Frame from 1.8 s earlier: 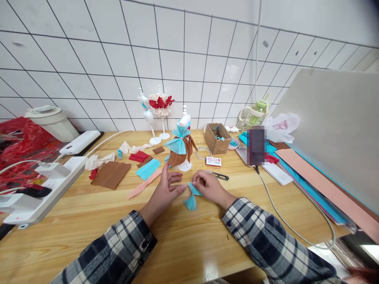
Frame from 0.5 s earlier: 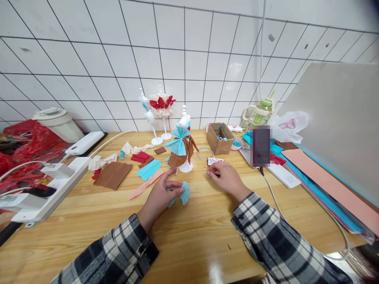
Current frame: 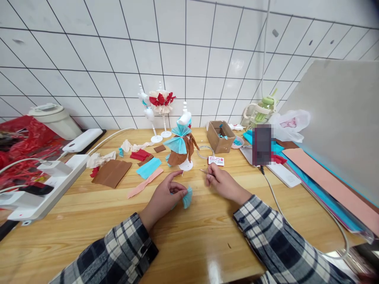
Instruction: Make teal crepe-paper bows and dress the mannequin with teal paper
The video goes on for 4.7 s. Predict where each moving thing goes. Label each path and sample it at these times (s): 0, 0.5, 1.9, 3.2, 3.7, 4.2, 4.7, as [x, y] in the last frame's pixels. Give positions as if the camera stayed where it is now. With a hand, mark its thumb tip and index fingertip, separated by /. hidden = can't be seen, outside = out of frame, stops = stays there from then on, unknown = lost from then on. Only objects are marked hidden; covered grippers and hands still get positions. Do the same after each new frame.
teal crepe-paper bow: [186, 197] [187, 203] [188, 205] [189, 206] [188, 206] [189, 203] [183, 188]
black thread snips: [205, 173] [197, 192] [195, 196] [195, 197] [195, 198] [200, 186] [206, 178]
left hand: [189, 191]/[182, 173] [191, 197]/[187, 175] [192, 199]/[188, 176] [192, 200]/[189, 176] [192, 200]/[189, 176] [192, 199]/[186, 173] [183, 182]/[181, 169]
right hand: [208, 176]/[206, 174] [199, 184]/[204, 193] [197, 187]/[202, 194] [195, 187]/[201, 198] [194, 188]/[199, 198] [199, 180]/[205, 188] [204, 177]/[201, 171]

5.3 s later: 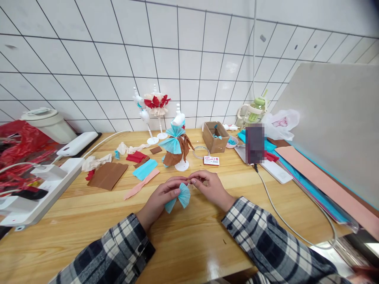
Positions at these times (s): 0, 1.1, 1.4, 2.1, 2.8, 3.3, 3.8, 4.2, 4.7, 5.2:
teal crepe-paper bow: [179, 196] [184, 195] [191, 188] [189, 189] [192, 190] stops
tiny teal paper offcut: hidden hidden hidden hidden [185, 184] [190, 185] [218, 138] [216, 133] hidden hidden
left hand: [181, 190]/[188, 184] [185, 193]/[184, 187] [186, 192]/[189, 189] [183, 190]/[185, 192] [183, 189]/[185, 191] [184, 190]/[188, 190] [184, 189]/[188, 191] [183, 187]/[186, 189] [181, 184]/[184, 187] [183, 194]/[191, 184]
right hand: [192, 180]/[189, 179] [199, 171]/[199, 174] [199, 170]/[197, 174] [186, 188]/[184, 189] [197, 176]/[190, 168] [189, 184]/[194, 161] [221, 143]/[227, 133] [221, 133]/[226, 121] [223, 143]/[233, 128] [199, 175]/[195, 167]

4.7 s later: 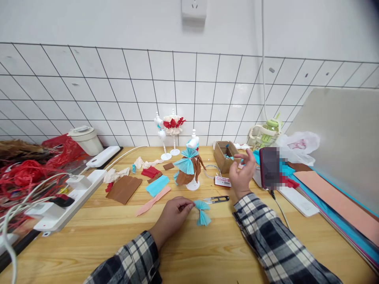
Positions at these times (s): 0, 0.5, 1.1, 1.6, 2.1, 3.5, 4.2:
teal crepe-paper bow: [201, 211] [204, 212] [201, 220] [193, 207] [195, 212] [194, 206] [194, 207]
left hand: [192, 205]/[196, 208] [195, 217]/[202, 206] [197, 222]/[195, 221] [195, 208]/[192, 206] [196, 211]/[194, 213] stops
right hand: [236, 164]/[246, 151] [212, 198]/[207, 189] [210, 197]/[206, 196] [200, 206]/[210, 178] [197, 208]/[202, 183] [199, 208]/[201, 209] [195, 210]/[198, 211]

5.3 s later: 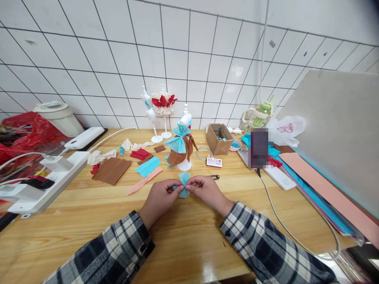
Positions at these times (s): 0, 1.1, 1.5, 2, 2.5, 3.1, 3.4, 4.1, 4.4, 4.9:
teal crepe-paper bow: [184, 185] [175, 179] [181, 182] [180, 187] [181, 184] [185, 187] [183, 184] [187, 190] stops
left hand: [184, 187]/[184, 189] [177, 179]/[175, 184] [182, 183]/[180, 185] [182, 187]/[183, 187] [176, 184]/[177, 177] [186, 188]/[185, 189] [187, 188]/[185, 182] [190, 192]/[188, 188] [189, 188]/[186, 189] [186, 189]/[185, 194]
right hand: [185, 188]/[186, 188] [193, 181]/[187, 176] [192, 187]/[183, 185] [189, 186]/[184, 183] [192, 181]/[188, 180] [188, 183]/[187, 178] [187, 184]/[189, 183] [188, 182]/[189, 183] [192, 179]/[191, 175] [188, 192]/[186, 180]

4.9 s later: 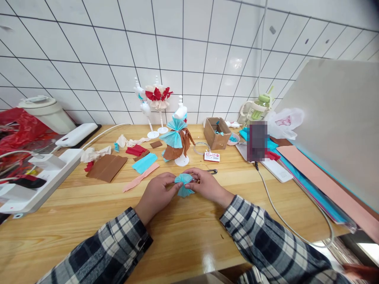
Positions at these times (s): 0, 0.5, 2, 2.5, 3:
teal crepe-paper bow: [184, 184] [183, 182] [179, 133] stops
left hand: [183, 185]/[182, 189] [183, 182]/[181, 188] [184, 158]/[177, 150] [181, 159]/[179, 153] unknown
right hand: [185, 187]/[184, 176] [182, 186]/[184, 173] [184, 132]/[192, 132] [182, 135]/[190, 134] [183, 134]/[189, 130]

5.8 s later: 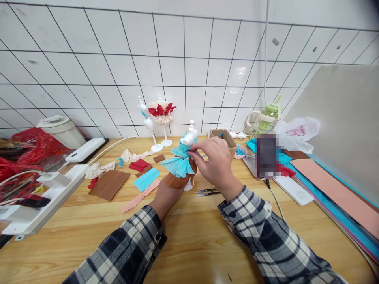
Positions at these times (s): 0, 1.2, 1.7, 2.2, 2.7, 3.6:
teal crepe-paper bow: [182, 159] [177, 158] [181, 162] [179, 161] [170, 154] [177, 156]
right hand: [191, 151]/[193, 152] [188, 160]/[193, 172] [187, 158]/[192, 161] [190, 159]/[193, 164] [194, 160]/[195, 164] [190, 159]/[191, 160]

